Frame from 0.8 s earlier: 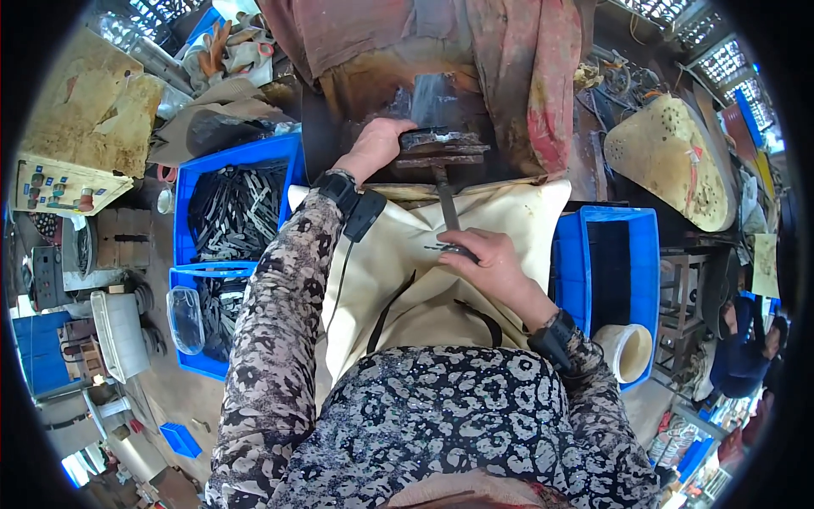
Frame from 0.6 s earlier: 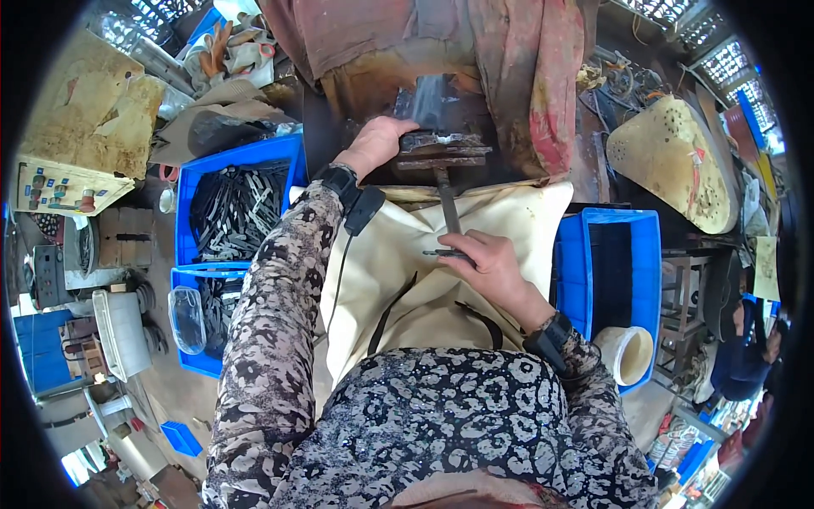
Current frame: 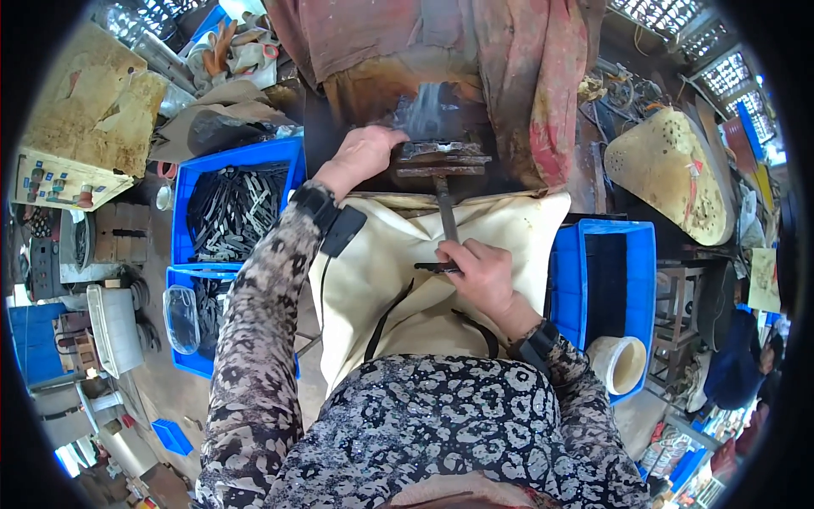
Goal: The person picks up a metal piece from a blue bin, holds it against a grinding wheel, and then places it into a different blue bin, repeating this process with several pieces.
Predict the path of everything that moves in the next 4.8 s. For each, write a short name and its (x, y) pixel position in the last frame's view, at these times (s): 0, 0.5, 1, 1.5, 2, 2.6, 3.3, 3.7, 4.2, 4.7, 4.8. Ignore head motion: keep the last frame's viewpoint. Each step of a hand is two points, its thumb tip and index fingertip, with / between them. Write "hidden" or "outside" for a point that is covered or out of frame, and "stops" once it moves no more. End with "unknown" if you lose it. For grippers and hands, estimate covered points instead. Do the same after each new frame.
bunch of thin dark metal blades: (438, 267) (445, 18) outside (472, 116) (487, 128) (486, 131) (480, 119) (494, 98) (499, 106) (500, 126) (500, 125)
rusty metal grinding jig with lever handle: (441, 174) (426, 107) stops
left hand: (384, 145)/(405, 134) (361, 143)/(362, 132) (372, 167)/(372, 165) (351, 157)/(349, 142) (281, 280)/(252, 271) (286, 276)/(247, 269) (282, 328)/(266, 324) (281, 322)/(273, 318) (284, 331)/(274, 323) (290, 336)/(275, 321) (290, 337)/(275, 321)
right hand: (450, 262)/(446, 250) (432, 36)/(449, 27) (436, 14)/(447, 10) (474, 126)/(486, 119) (489, 142)/(498, 142) (495, 145)/(498, 141) (490, 134)/(491, 132) (496, 112)/(496, 110) (506, 121)/(507, 118) (506, 140)/(512, 133) (506, 140)/(514, 134)

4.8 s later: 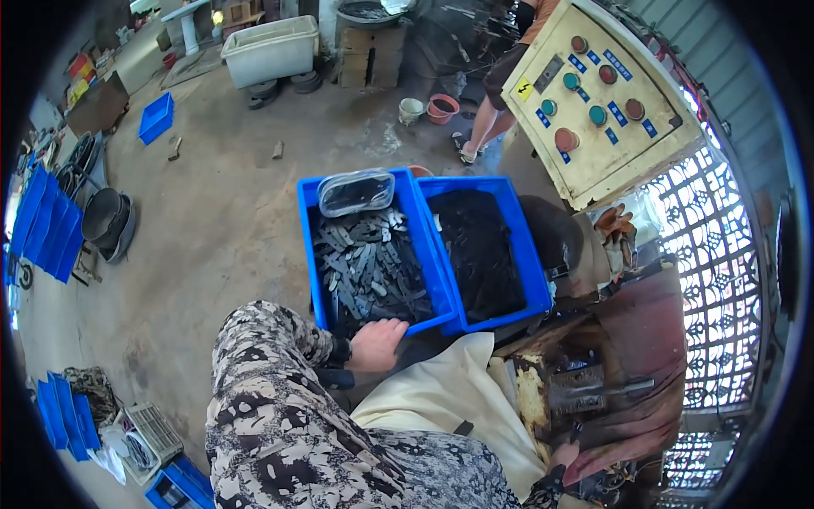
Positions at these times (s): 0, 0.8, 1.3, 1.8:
bunch of thin dark metal blades: (575, 431) (583, 431) (588, 431) (581, 392)
left hand: (393, 349)/(404, 330) (381, 351)/(399, 332) (391, 343)/(409, 330) (495, 347)/(488, 344)
right hand: (567, 439)/(571, 441) (565, 446)/(566, 451) (579, 431)/(582, 433) (568, 400)/(566, 399)

